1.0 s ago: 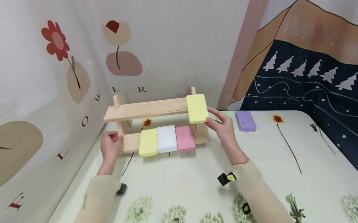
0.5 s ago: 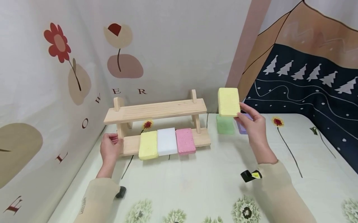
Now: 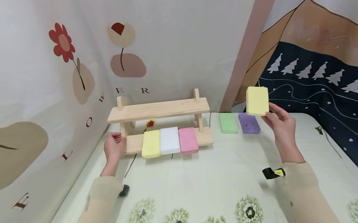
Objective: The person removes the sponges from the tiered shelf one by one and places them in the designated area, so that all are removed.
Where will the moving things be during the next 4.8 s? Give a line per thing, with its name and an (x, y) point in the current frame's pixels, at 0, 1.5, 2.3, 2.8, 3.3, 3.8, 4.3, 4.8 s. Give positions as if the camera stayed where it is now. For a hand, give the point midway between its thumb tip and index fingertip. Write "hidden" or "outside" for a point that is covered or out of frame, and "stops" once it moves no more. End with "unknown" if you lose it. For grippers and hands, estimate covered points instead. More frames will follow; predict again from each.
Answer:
yellow sponge: (257, 101) (272, 123) stops
right hand: (264, 107) (280, 128) unknown

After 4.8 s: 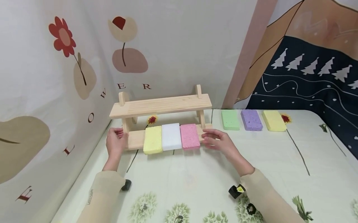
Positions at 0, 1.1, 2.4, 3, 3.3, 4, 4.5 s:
pink sponge: (190, 136) (194, 137) (234, 137) (237, 140) (236, 142) stops
right hand: (200, 135) (197, 137) (239, 138) (241, 140) stops

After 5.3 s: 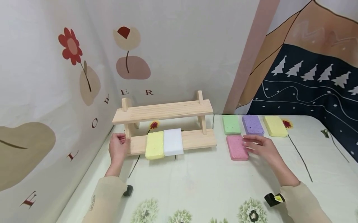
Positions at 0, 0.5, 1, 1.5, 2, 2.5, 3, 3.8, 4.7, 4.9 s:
white sponge: (173, 142) (173, 142) (173, 142) (173, 142) (173, 142) (173, 142) (185, 141) (242, 139) (263, 149) (263, 149)
right hand: (240, 139) (231, 138) (222, 138) (209, 141) (191, 143) (177, 142) (189, 144) (247, 142) (268, 150) (270, 150)

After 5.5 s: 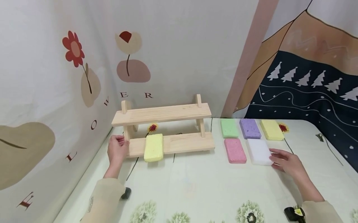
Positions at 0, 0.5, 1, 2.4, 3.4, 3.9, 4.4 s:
yellow sponge: (154, 147) (154, 147) (154, 147) (154, 147) (157, 149) (174, 147) (205, 143)
right hand: (267, 153) (266, 146) (264, 145) (169, 141) (159, 150) (178, 148) (210, 146)

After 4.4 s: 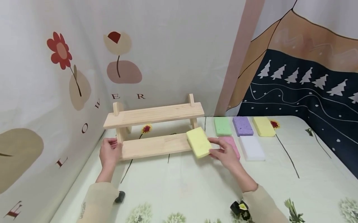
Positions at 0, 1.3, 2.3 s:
yellow sponge: (199, 142) (268, 135) (275, 149)
right hand: (205, 145) (272, 139) (280, 152)

